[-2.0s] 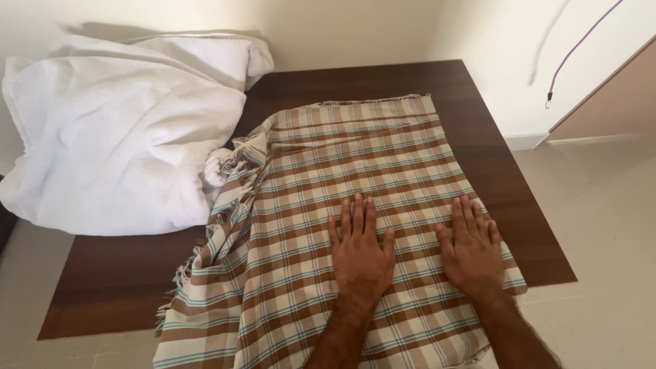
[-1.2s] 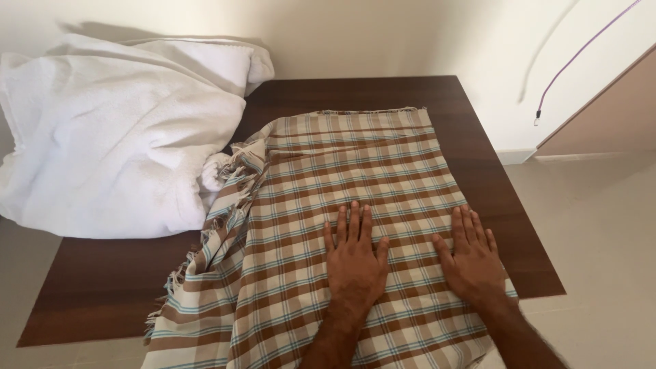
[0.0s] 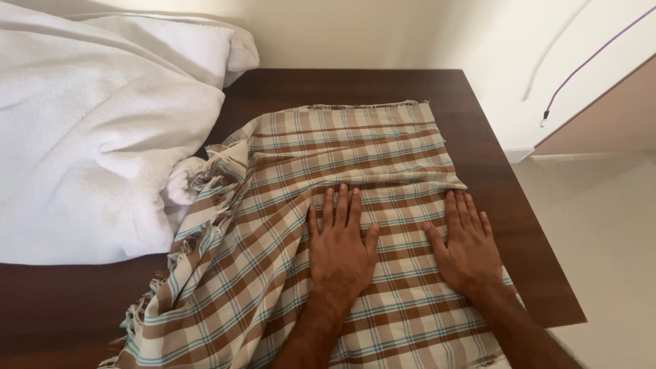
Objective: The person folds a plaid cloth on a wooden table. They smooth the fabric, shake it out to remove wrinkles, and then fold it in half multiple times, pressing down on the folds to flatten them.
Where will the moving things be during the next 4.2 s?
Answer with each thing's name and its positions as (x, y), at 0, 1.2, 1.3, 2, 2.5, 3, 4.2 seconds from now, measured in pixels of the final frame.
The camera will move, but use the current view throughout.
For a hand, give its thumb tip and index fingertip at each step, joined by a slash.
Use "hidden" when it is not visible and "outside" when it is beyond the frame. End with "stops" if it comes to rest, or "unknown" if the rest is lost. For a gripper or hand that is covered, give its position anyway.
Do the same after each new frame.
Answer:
brown plaid cloth: (333, 234) (332, 211) (332, 211) (335, 214) (327, 206) (342, 202) (331, 203)
left hand: (376, 224)/(353, 191) (368, 199)/(348, 168) (368, 199)/(349, 168) (385, 294)/(363, 245) (375, 308)/(366, 246) (377, 294)/(366, 242) (349, 260)/(323, 220)
right hand: (428, 225)/(453, 193) (418, 201)/(445, 172) (417, 199)/(445, 172) (422, 199)/(443, 166) (398, 230)/(409, 190) (455, 220)/(468, 188) (466, 243)/(484, 211)

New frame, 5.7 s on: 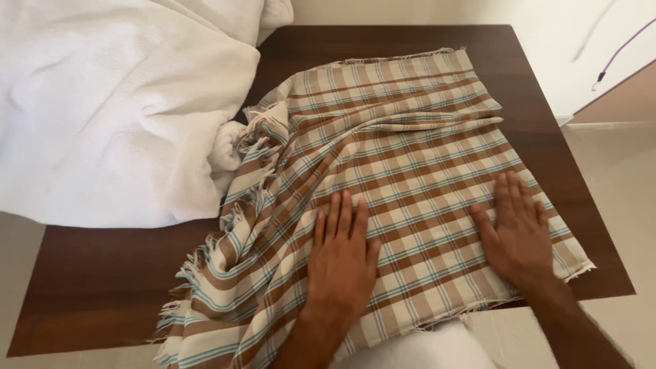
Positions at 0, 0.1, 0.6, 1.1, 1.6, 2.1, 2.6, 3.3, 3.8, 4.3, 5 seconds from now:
brown plaid cloth: (374, 179) (375, 183) (393, 173) (403, 138) (407, 142) (401, 127) (409, 129) (409, 134) (417, 136) (401, 142) (414, 139)
left hand: (379, 237)/(359, 198) (375, 250)/(360, 210) (330, 168)/(315, 141) (337, 127)/(331, 91) (350, 137)/(339, 113) (311, 113)/(299, 79) (384, 188)/(373, 151) (405, 223)/(395, 188) (376, 209)/(356, 173) (341, 192)/(315, 163) (435, 238)/(433, 199)
right hand: (475, 208)/(504, 175) (478, 206)/(507, 175) (504, 197)/(535, 169) (522, 185)/(555, 159) (508, 163)/(533, 147) (448, 122)/(453, 96) (399, 182)/(408, 149) (407, 225)/(413, 190) (452, 218)/(469, 186) (443, 226)/(460, 193) (437, 232)/(441, 194)

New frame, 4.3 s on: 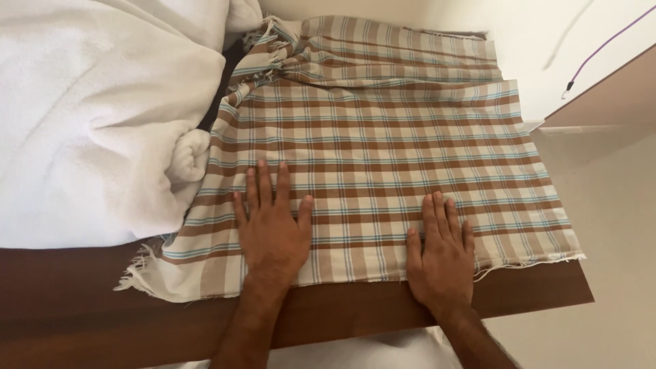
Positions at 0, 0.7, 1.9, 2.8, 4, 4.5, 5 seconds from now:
brown plaid cloth: (371, 144) (385, 141) (381, 145) (376, 152) (385, 157) (375, 153) (376, 154)
left hand: (307, 197)/(281, 165) (403, 245)/(402, 204) (352, 200)/(323, 163) (351, 206)/(327, 171) (348, 200)/(328, 167) (310, 181)/(284, 150) (302, 182)/(274, 151)
right hand: (413, 231)/(431, 197) (405, 239)/(410, 200) (440, 229)/(476, 208) (416, 223)/(444, 189) (422, 202)/(442, 170) (409, 195)/(443, 165) (408, 203)/(443, 165)

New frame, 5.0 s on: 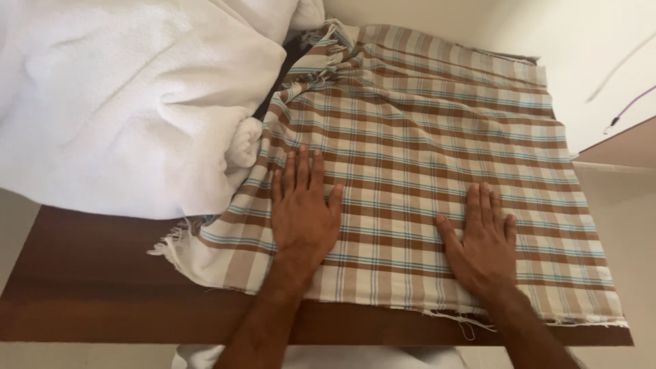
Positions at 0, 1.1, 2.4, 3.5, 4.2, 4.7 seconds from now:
brown plaid cloth: (415, 166) (422, 212) (418, 206) (419, 199) (414, 225) (412, 261)
left hand: (339, 185)/(314, 151) (328, 261)/(298, 219) (400, 282)/(368, 203) (367, 175)/(355, 140) (352, 218)/(336, 177) (343, 267)/(318, 221)
right hand: (440, 218)/(477, 185) (478, 286)/(516, 255) (468, 217)/(506, 194) (444, 191)/(469, 165) (443, 239)/(474, 206) (438, 281)/(468, 245)

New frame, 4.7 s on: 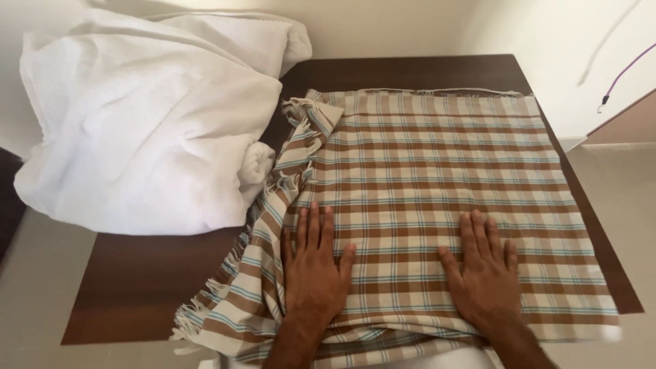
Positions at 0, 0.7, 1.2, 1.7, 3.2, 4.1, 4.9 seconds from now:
brown plaid cloth: (415, 234) (398, 229) (394, 223) (405, 221) (400, 222) (398, 224) (402, 243)
left hand: (351, 244)/(325, 207) (348, 261)/(318, 225) (352, 187)/(339, 162) (363, 190)/(351, 163) (348, 178)/(332, 148) (383, 194)/(370, 158) (386, 235)/(369, 193)
right hand: (443, 250)/(469, 215) (430, 222)/(444, 217) (395, 191)/(415, 164) (409, 180)/(426, 161) (421, 179)/(439, 156) (392, 182)/(396, 160) (415, 209)/(450, 193)

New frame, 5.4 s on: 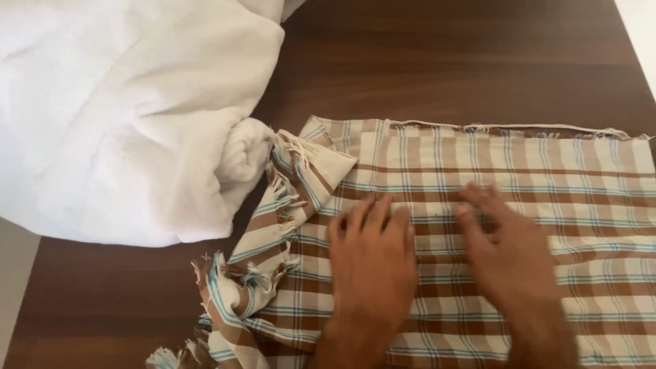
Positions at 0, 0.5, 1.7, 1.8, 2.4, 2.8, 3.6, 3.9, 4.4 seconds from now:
brown plaid cloth: (446, 285) (440, 275) (440, 275) (438, 275) (433, 294) (431, 302) (430, 301) (426, 300) (424, 302)
left hand: (414, 233)/(401, 215) (381, 189)/(349, 146) (387, 180)/(354, 140) (388, 186)/(354, 143) (385, 225)/(345, 179) (406, 247)/(367, 195) (349, 185)/(322, 148) (310, 179)/(302, 150) (395, 224)/(374, 179)
right hand: (462, 210)/(468, 193) (467, 194)/(501, 163) (452, 190)/(471, 161) (448, 192)/(468, 161) (436, 264)/(479, 208) (469, 230)/(495, 222) (436, 202)/(465, 163) (463, 203)/(498, 171) (404, 229)/(429, 184)

